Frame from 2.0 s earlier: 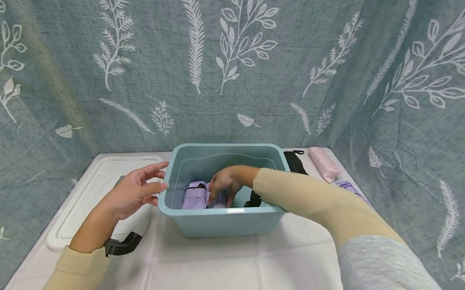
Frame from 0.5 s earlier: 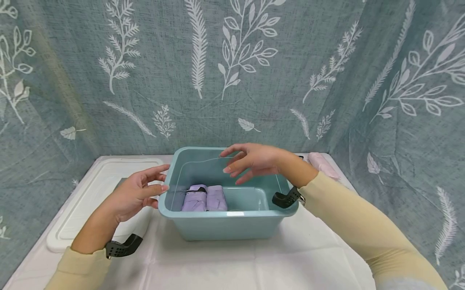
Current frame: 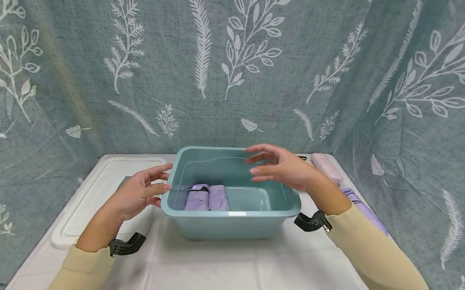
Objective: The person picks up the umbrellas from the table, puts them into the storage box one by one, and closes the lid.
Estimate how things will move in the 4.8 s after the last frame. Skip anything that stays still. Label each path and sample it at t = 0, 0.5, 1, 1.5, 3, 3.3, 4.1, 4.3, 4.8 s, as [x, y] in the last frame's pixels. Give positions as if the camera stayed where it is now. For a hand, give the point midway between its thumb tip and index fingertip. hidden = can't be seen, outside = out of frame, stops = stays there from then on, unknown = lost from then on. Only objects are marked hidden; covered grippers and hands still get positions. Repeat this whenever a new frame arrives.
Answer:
lavender folded umbrella with black-edged strap: [365, 211] [365, 211] [365, 211] [365, 211] [365, 211] [356, 213] [354, 217] [353, 216] [350, 211]
right hand: [241, 160] [272, 166] [298, 177] [317, 188] [342, 201] [342, 203] [337, 206] [337, 206] [332, 209]

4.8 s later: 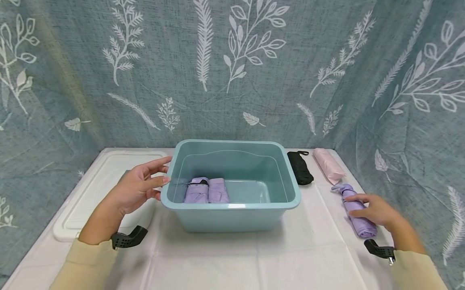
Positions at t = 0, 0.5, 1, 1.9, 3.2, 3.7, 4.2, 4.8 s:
lavender folded umbrella with black-edged strap: [358, 211] [353, 209] [340, 206] [325, 193] [320, 175] [305, 161] [285, 148] [268, 144]
right hand: [334, 205] [330, 202] [322, 198] [309, 189] [298, 163] [283, 149] [269, 135] [252, 131]

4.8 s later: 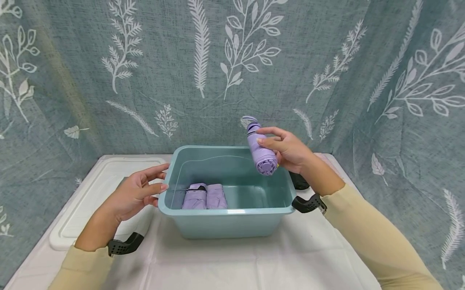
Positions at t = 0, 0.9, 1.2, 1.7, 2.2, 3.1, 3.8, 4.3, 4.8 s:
lavender folded umbrella with black-edged strap: [261, 149] [244, 166] [240, 170] [234, 176] [234, 181] [236, 192] [236, 197] [236, 201] [235, 201]
right hand: [249, 136] [228, 157] [222, 163] [215, 170] [213, 176] [216, 189] [217, 196] stops

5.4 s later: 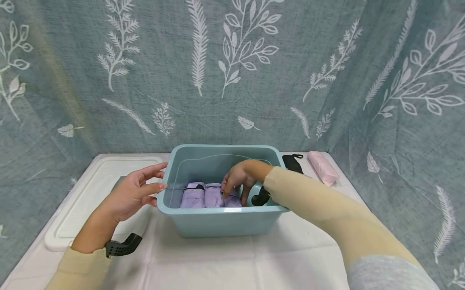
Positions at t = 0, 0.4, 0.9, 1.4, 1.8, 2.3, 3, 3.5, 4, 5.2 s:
right hand: [214, 195] [216, 184] [224, 166] [243, 154] [265, 155] [294, 162] [313, 166] [316, 159] [313, 157] [307, 162]

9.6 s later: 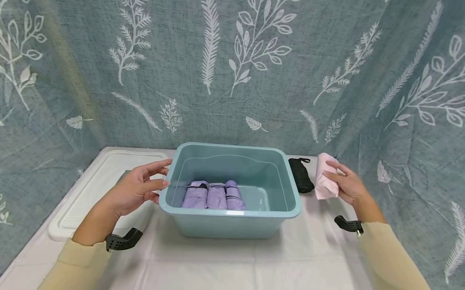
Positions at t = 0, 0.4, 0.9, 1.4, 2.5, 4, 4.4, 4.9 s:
pink folded umbrella in sleeve: [326, 176] [326, 174] [325, 169] [321, 165] [293, 162] [256, 178] [251, 183] [249, 190]
right hand: [313, 166] [314, 165] [312, 161] [306, 156] [275, 152] [236, 169] [231, 174] [229, 183]

